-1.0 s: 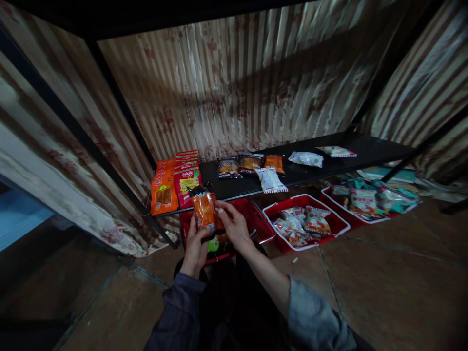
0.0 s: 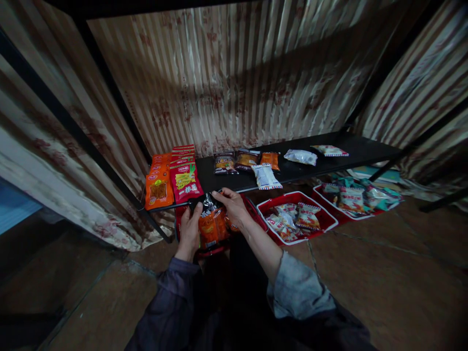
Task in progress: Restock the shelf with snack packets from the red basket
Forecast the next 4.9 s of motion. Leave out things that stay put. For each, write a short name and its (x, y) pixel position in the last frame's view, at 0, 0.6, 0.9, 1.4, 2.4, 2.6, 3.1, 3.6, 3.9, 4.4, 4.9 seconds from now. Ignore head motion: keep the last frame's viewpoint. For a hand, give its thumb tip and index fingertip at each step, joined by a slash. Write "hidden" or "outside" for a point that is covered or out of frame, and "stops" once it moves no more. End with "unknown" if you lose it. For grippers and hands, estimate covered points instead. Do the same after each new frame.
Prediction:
orange snack packet with black top: (211, 223) (211, 223) (205, 210) (207, 200) (205, 200) (205, 199) (203, 200) (199, 199) (199, 198) (202, 199) (203, 198)
left hand: (200, 204)/(199, 199) (192, 199)/(194, 200) (182, 192)/(185, 193) (199, 197)/(200, 196) (203, 202)/(200, 200) (203, 203)/(200, 200) (202, 204)/(198, 199) (199, 199)/(195, 197) stops
right hand: (213, 193)/(220, 198) (216, 188)/(219, 198) (217, 209)/(212, 202) (218, 207)/(216, 200) (220, 203)/(216, 199) (221, 203)/(217, 199) (219, 207)/(219, 196) (219, 212)/(211, 204) (219, 211)/(217, 199) (216, 209)/(220, 211) (218, 208)/(224, 210)

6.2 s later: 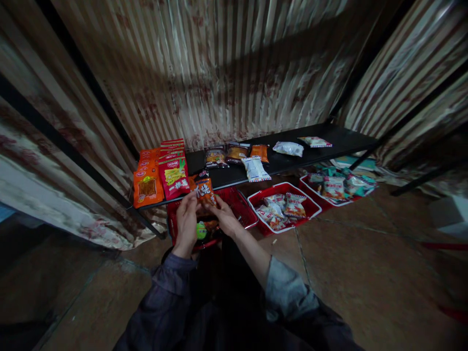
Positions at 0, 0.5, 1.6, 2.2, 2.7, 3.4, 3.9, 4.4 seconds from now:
orange snack packet with black top: (205, 191) (201, 202) (206, 198) (207, 193) (210, 181) (207, 169) (203, 171) (199, 178)
left hand: (194, 197)/(195, 193) (189, 191)/(189, 192) (196, 176)/(192, 180) (204, 172)/(200, 172) (196, 164)/(193, 165) (202, 186)/(199, 184) (200, 192)/(195, 187) (196, 200)/(191, 196)
right hand: (204, 206)/(205, 196) (213, 208)/(211, 200) (215, 202)/(211, 199) (215, 198)/(211, 194) (216, 183)/(213, 183) (210, 180)/(212, 171) (210, 191)/(212, 173) (208, 196)/(210, 190)

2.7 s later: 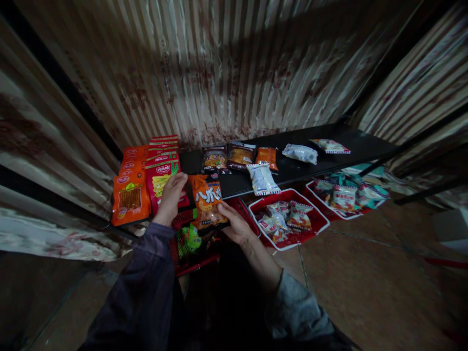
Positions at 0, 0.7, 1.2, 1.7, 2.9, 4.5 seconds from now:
orange snack packet with black top: (208, 202) (206, 184) (200, 191) (194, 199) (195, 204) (202, 192)
left hand: (191, 178)/(187, 177) (198, 208)/(194, 204) (195, 220)/(188, 211) (189, 229)/(182, 221) (187, 236)/(183, 226) (193, 214)/(191, 213)
right hand: (217, 206)/(213, 203) (209, 202)/(211, 186) (209, 221)/(211, 191) (206, 227)/(208, 215) (210, 232)/(214, 222) (213, 212)/(215, 206)

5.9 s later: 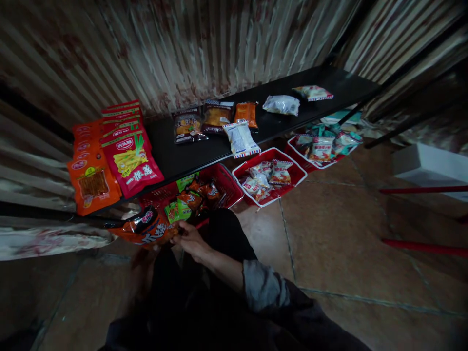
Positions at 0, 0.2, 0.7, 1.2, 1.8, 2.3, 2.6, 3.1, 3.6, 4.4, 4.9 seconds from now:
orange snack packet with black top: (148, 229) (151, 224) (161, 186) (169, 135) (163, 122) (165, 130) (164, 129) (159, 124) (167, 133) (206, 136) (195, 137)
dark purple snack packet: (188, 125) (188, 125) (188, 125) (188, 125) (188, 125) (188, 125) (188, 125) (188, 125) (186, 116) (175, 118) (175, 118)
white snack packet with striped edges: (241, 138) (241, 138) (241, 138) (241, 138) (241, 138) (241, 138) (241, 138) (241, 138) (241, 138) (241, 132) (231, 128)
right hand: (171, 240)/(171, 230) (177, 233)/(174, 223) (179, 196)/(179, 190) (182, 153)/(183, 150) (172, 138)/(173, 136) (177, 145)/(178, 142) (177, 146)/(179, 143) (178, 127)/(178, 131) (180, 141)/(177, 134) (233, 146)/(235, 128) (215, 135)/(209, 129)

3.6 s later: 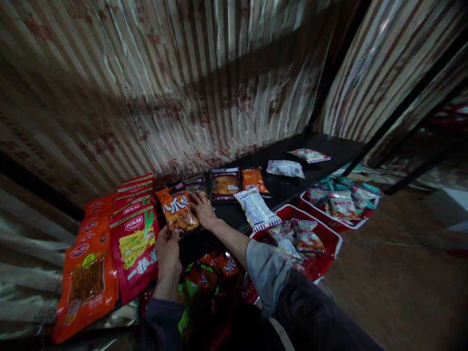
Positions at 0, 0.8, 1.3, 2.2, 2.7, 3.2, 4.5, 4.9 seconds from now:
orange snack packet with black top: (177, 209) (217, 209) (204, 211) (188, 201) (177, 191) (172, 188) stops
dark purple snack packet: (196, 188) (186, 198) (186, 198) (213, 184) stops
white snack packet with striped edges: (256, 209) (253, 203) (245, 206) stops
left hand: (177, 229)/(172, 223) (212, 225)/(210, 219) (205, 231)/(201, 226) (188, 217)/(184, 214) (176, 204)/(173, 201) (172, 201)/(168, 196) (178, 207)/(178, 200) (180, 210)/(179, 203)
right hand: (189, 213)/(186, 204) (247, 217)/(245, 198) (228, 212)/(220, 205) (207, 196)/(203, 193) (188, 201)/(185, 194) (183, 199)/(179, 191) (180, 200)/(180, 191) (181, 201)/(184, 189)

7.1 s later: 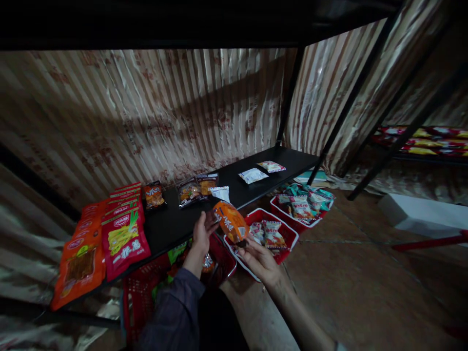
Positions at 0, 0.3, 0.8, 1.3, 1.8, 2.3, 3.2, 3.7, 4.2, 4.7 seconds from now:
orange snack packet with black top: (232, 222) (175, 250) (131, 284) (136, 277) (124, 313) (123, 336) (132, 308) (142, 301) (137, 307) (119, 297)
left hand: (204, 212)/(212, 212) (151, 231)/(166, 232) (93, 273)/(92, 287) (62, 290)/(78, 279) (98, 285)/(103, 282) (107, 291)/(113, 289) (102, 302)/(116, 288) (118, 318)/(133, 293) (111, 322)/(129, 296) (99, 305)/(112, 286)
right hand: (244, 242)/(248, 234) (195, 273)/(196, 262) (158, 266)/(155, 273) (148, 299)/(153, 297) (156, 295)/(160, 277) (138, 279)/(150, 277) (145, 256)/(154, 258) (148, 249)/(156, 249) (142, 250)/(149, 252) (122, 302)/(130, 283)

